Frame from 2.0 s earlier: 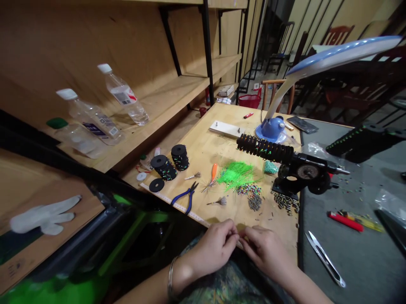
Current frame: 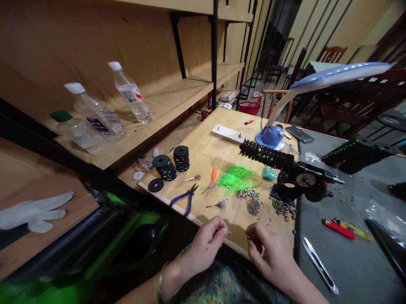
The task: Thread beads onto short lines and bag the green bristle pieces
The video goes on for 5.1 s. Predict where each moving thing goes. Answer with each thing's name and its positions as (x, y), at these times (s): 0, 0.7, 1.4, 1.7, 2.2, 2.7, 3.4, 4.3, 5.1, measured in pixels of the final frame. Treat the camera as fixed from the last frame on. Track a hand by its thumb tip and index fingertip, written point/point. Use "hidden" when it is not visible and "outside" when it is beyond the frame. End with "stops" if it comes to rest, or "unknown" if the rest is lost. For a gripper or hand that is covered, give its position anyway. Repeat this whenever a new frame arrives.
thin short fishing line: (239, 234) (236, 232) (235, 233) (239, 229) (237, 226) (246, 226) (245, 225) (243, 226) (243, 220)
left hand: (228, 228)/(225, 235) (230, 230)/(227, 237) (234, 241)/(238, 228) (231, 230)/(240, 230) (232, 232)/(233, 229) (239, 230)/(236, 233) (240, 231)/(238, 234) (237, 226)/(234, 231) (236, 226)/(230, 228)
right hand: (250, 239)/(247, 240) (245, 234)/(241, 235) (236, 232)/(236, 240) (237, 233)/(232, 235) (242, 227)/(241, 235) (252, 222)/(255, 232) (251, 222)/(254, 231) (252, 228)/(251, 232) (257, 224)/(257, 226)

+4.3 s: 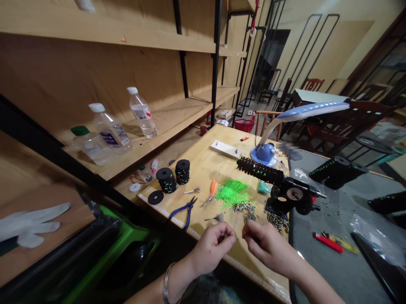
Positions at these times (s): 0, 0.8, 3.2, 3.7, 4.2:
thin short fishing line: (240, 237) (240, 232) hidden (225, 205) (235, 179)
right hand: (248, 239)/(247, 243) (252, 235)/(252, 237) (310, 213)/(302, 206) (313, 226)/(303, 219) (326, 217)/(320, 209)

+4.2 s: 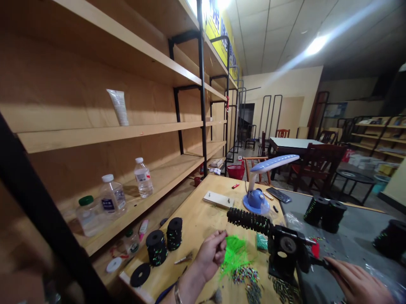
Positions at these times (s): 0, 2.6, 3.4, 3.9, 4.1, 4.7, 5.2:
black winder crank wheel: (307, 258) (306, 255) (305, 264) (305, 266) (305, 264) (305, 261) (304, 260)
thin short fishing line: (226, 234) (229, 231) (231, 227) (229, 228) (223, 221) (229, 210) (229, 219)
left hand: (227, 232)/(222, 236) (228, 230)/(229, 240) (231, 222)/(228, 233) (230, 225)/(226, 237) (223, 218)/(222, 229) (230, 207)/(230, 215) (228, 217)/(228, 226)
right hand: (333, 272)/(324, 260) (322, 247)/(312, 241) (318, 270)/(311, 267) (317, 279)/(310, 276) (317, 273)/(308, 271) (316, 268)/(307, 268) (316, 268)/(307, 267)

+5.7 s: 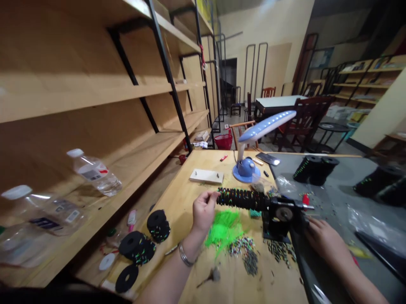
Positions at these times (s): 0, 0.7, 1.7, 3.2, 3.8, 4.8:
right hand: (307, 229)/(301, 224) (245, 262)/(244, 268) (239, 255)/(240, 261) (238, 252)/(239, 257) (242, 249)/(239, 252) (226, 189)/(227, 193)

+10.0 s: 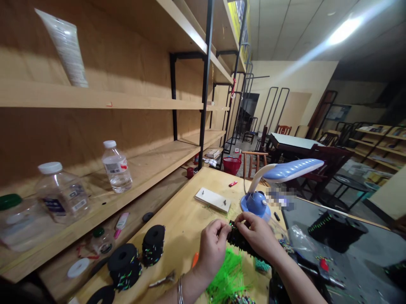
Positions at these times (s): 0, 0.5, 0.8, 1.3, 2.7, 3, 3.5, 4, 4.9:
left hand: (228, 224)/(229, 236) (227, 221)/(225, 234) (227, 221)/(226, 234) (227, 221)/(226, 234) (228, 220)/(228, 228) (227, 216)/(226, 230) (228, 217)/(224, 224) unknown
right hand: (239, 224)/(236, 227) (233, 220)/(232, 220) (231, 222)/(229, 222) (232, 222)/(230, 221) (226, 235)/(227, 220) (225, 237)/(227, 219) (224, 238)/(227, 221) (223, 237)/(226, 220) (294, 269)/(283, 264)

